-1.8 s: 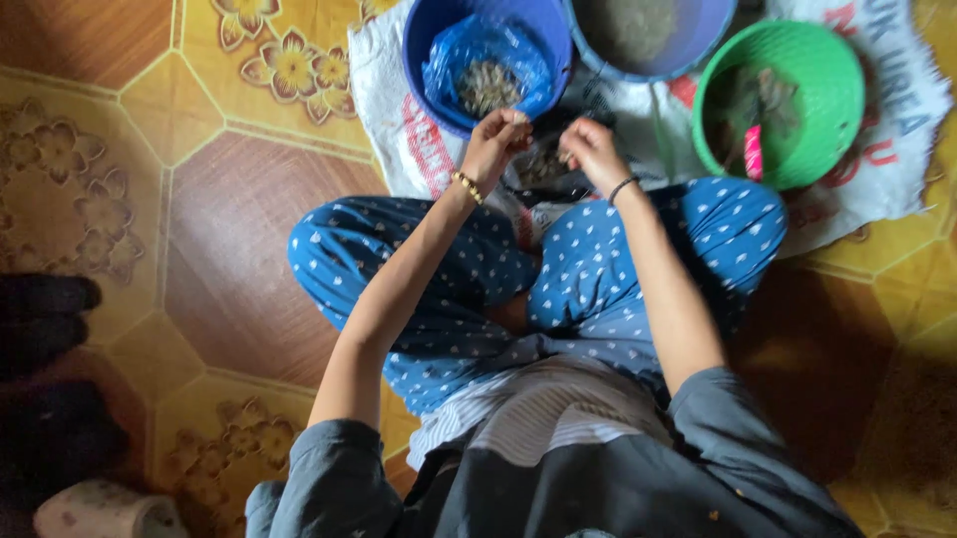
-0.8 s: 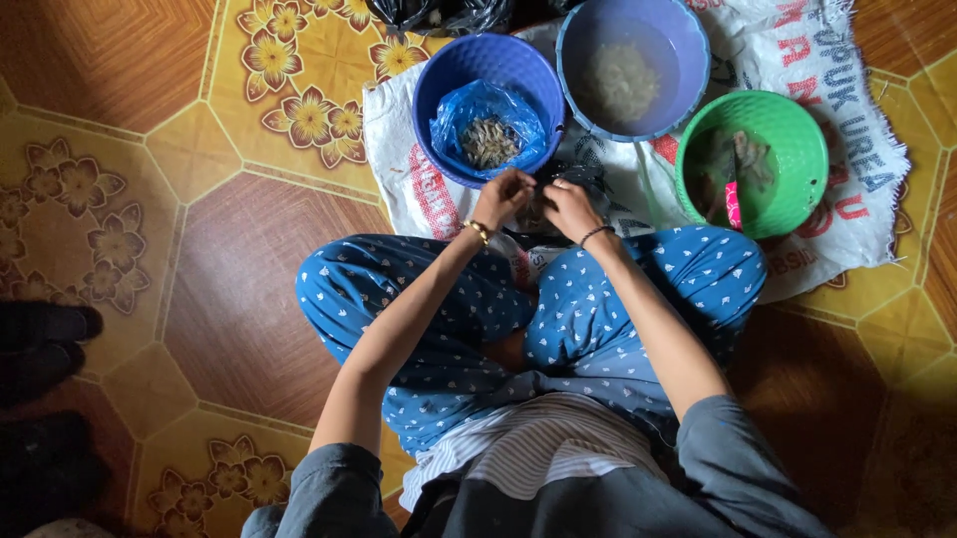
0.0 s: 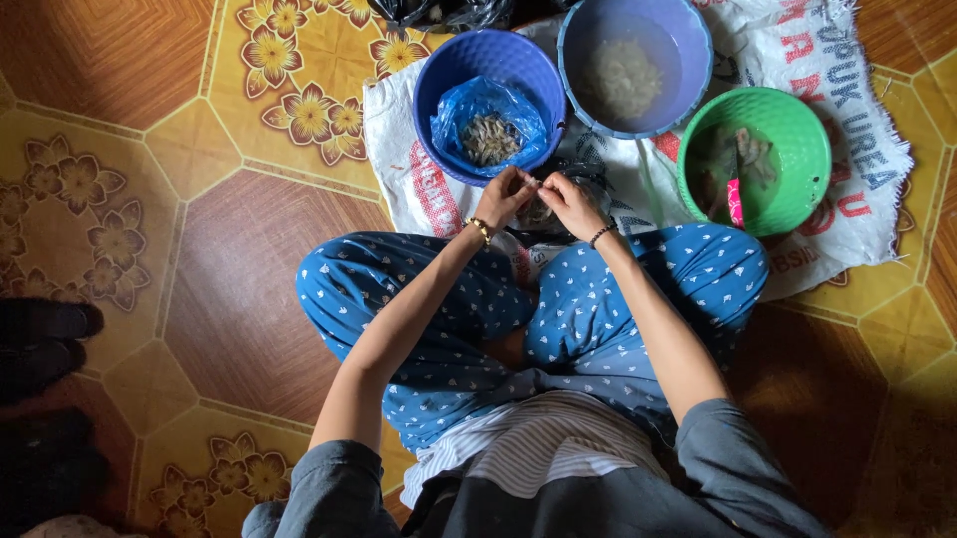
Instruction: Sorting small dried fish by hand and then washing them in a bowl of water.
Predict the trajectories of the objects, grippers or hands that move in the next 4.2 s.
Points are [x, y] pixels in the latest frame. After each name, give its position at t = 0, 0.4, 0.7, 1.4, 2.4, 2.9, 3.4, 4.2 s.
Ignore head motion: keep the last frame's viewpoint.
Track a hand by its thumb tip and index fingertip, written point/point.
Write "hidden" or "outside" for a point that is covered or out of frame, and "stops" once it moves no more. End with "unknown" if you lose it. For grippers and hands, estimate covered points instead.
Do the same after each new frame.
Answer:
right hand: [541, 192]/[543, 189] [547, 194]/[545, 196] [542, 208]/[538, 208] [540, 201]/[544, 191] [538, 189]/[542, 184] [538, 198]/[541, 190] [537, 183]/[539, 183] [542, 192]/[542, 192]

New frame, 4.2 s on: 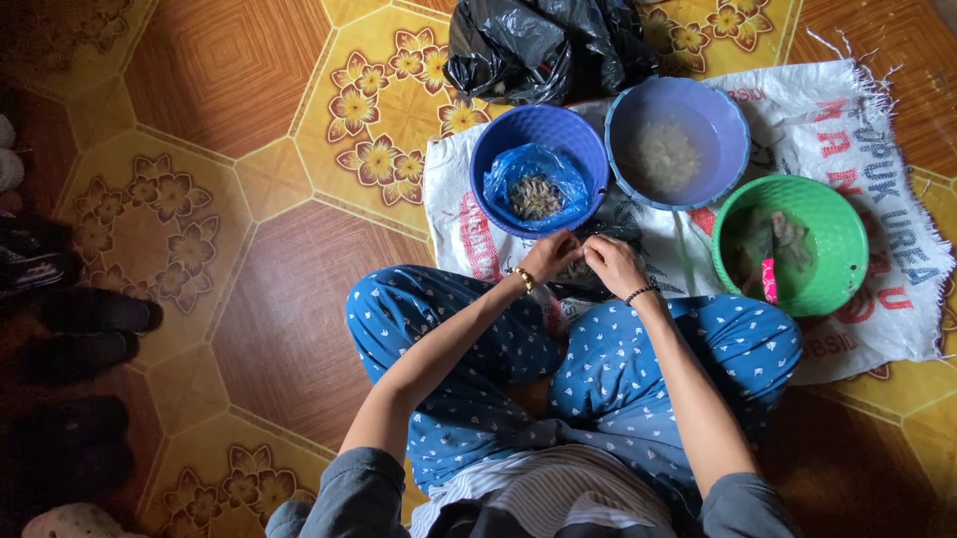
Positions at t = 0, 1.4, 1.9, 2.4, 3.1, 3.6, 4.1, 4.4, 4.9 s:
small pale fish: [582, 244] [564, 230] hidden hidden hidden hidden hidden hidden hidden
small pale fish: hidden hidden [583, 254] [584, 254] [581, 251] [581, 247] [577, 246] [577, 246] [563, 226]
left hand: [583, 254]/[577, 245] [569, 237]/[573, 235] [580, 249]/[581, 245] [581, 260]/[582, 252] [578, 260]/[578, 256] [579, 253]/[577, 247] [579, 253]/[572, 245] [580, 253]/[573, 245] [569, 233]/[565, 231]
right hand: [584, 251]/[584, 251] [583, 277]/[580, 274] [586, 268]/[585, 263] [586, 261]/[587, 257] [583, 260]/[586, 260] [589, 258]/[588, 258] [582, 257]/[580, 260] [584, 258]/[583, 261] [584, 270]/[584, 272]

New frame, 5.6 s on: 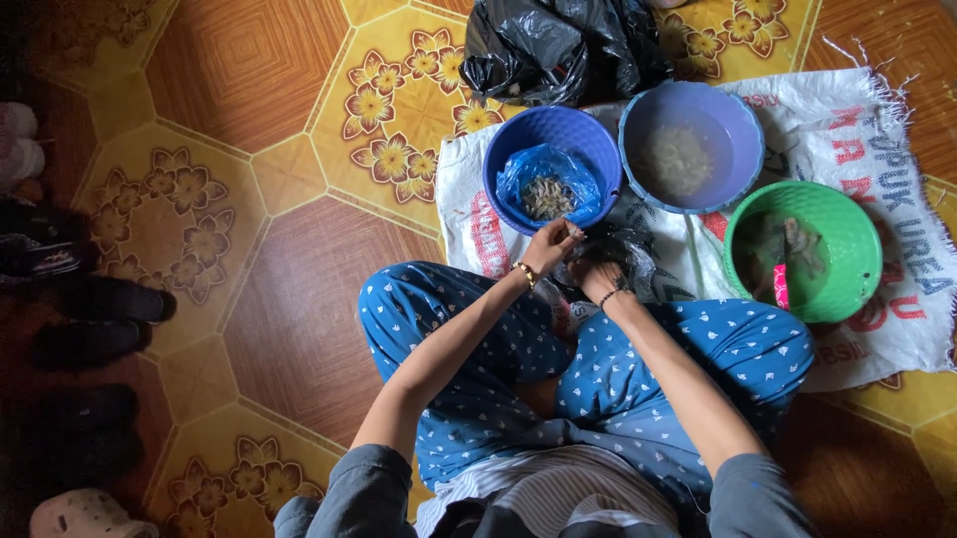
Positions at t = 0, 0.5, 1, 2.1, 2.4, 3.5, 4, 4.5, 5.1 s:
left hand: [582, 236]/[579, 236] [587, 252]/[582, 245] [590, 243]/[580, 241] [584, 265]/[591, 249] [583, 262]/[590, 250] [588, 252]/[590, 251] [583, 247]/[588, 240] stops
right hand: [571, 264]/[580, 268] [592, 254]/[597, 257] [585, 265]/[591, 270] [601, 249]/[595, 251] [594, 264]/[589, 253] [607, 247]/[603, 250] [590, 270]/[594, 263] [573, 259]/[585, 263] [592, 272]/[599, 278]

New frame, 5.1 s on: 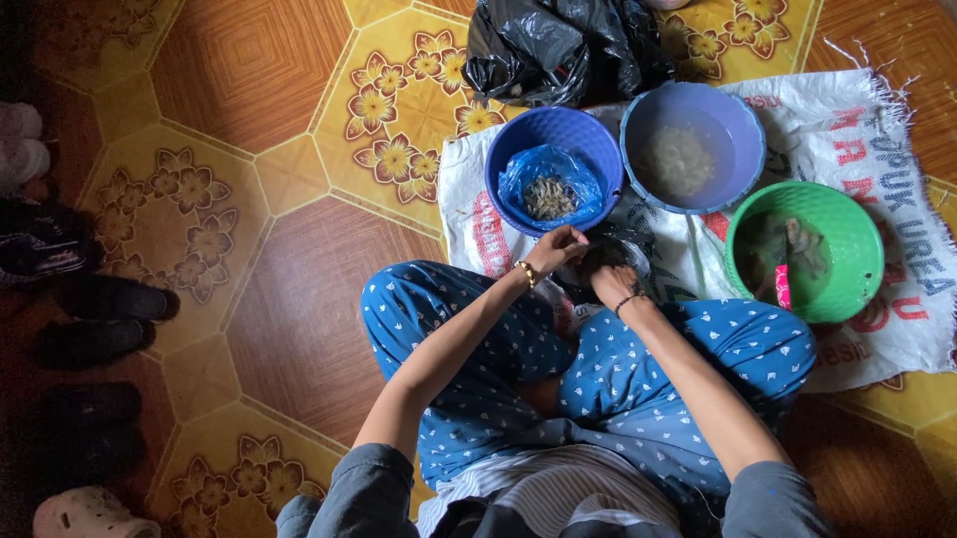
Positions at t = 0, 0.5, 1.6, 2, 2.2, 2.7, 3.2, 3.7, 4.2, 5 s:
small pale fish: hidden [591, 255] [587, 245] [591, 249] [591, 248] [633, 235] [570, 136] hidden hidden hidden
left hand: [583, 246]/[587, 242] [593, 261]/[590, 254] [588, 249]/[584, 247] [589, 254]/[585, 250] [589, 251]/[585, 248] [568, 229]/[567, 225] [580, 261]/[579, 257] [578, 258]/[579, 252] [576, 242]/[575, 241] [582, 247]/[580, 246]
right hand: [595, 275]/[602, 281] [597, 261]/[595, 255] [597, 253]/[595, 260] [592, 259]/[591, 260] [596, 257]/[594, 258] [635, 236]/[629, 245] [566, 147]/[563, 151] [534, 163]/[542, 168] [613, 263]/[613, 272] [597, 266]/[597, 263]

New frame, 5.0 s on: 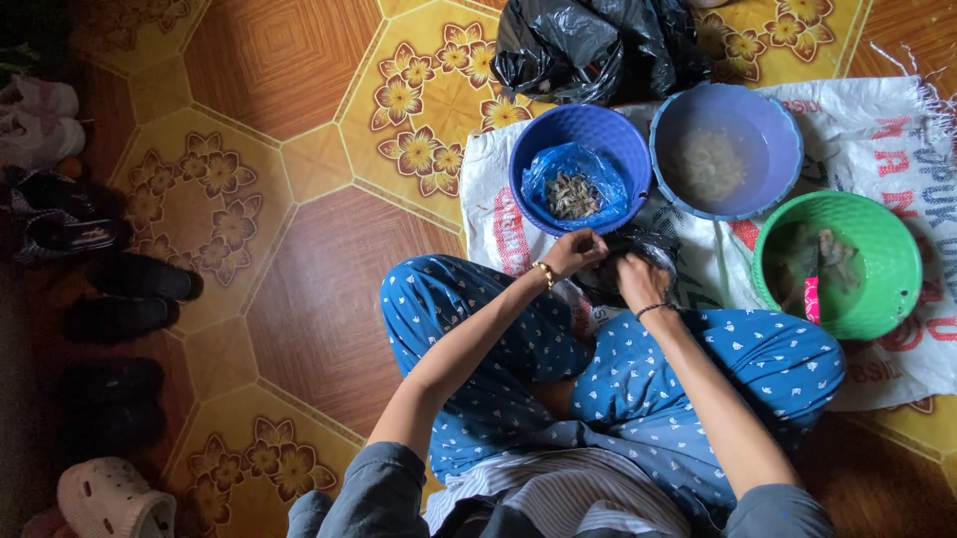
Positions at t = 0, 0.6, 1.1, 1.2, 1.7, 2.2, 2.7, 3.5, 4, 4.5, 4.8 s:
small pale fish: hidden [615, 257] [613, 254] [611, 250] [608, 248] [611, 252] [600, 240] hidden hidden hidden hidden
right hand: [620, 269]/[620, 266] [615, 261]/[614, 261] [619, 257]/[614, 256] [618, 259]/[614, 256] [616, 262]/[612, 257] [614, 262]/[609, 257] [612, 260]/[613, 265] [611, 257]/[610, 249] [605, 260]/[606, 253] stops

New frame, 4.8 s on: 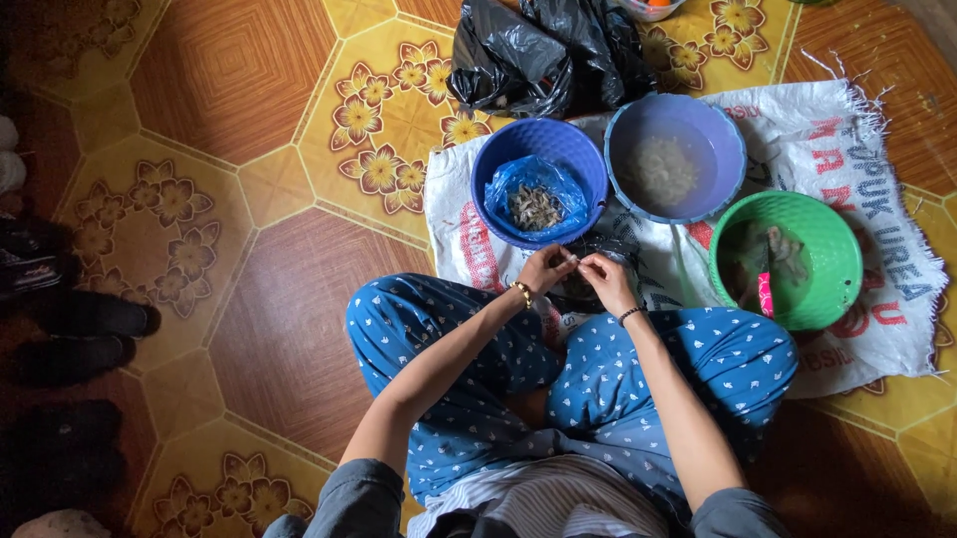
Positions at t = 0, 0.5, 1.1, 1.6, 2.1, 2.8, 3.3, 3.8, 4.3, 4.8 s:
left hand: [575, 264]/[571, 261] [571, 254]/[570, 255] [574, 255]/[573, 255] [572, 257]/[572, 256] [577, 264]/[574, 261] [577, 273]/[578, 265] [578, 276]/[577, 269] [589, 280]/[585, 268] [585, 277]/[579, 270] [584, 269]/[577, 265]
right hand: [580, 269]/[580, 267] [589, 273]/[586, 267] [567, 283]/[573, 283] [566, 280]/[570, 280] [583, 276]/[583, 276] [594, 293]/[590, 293] [585, 276]/[591, 272] [594, 260]/[593, 259] [589, 270]/[592, 269] [591, 270]/[589, 270]

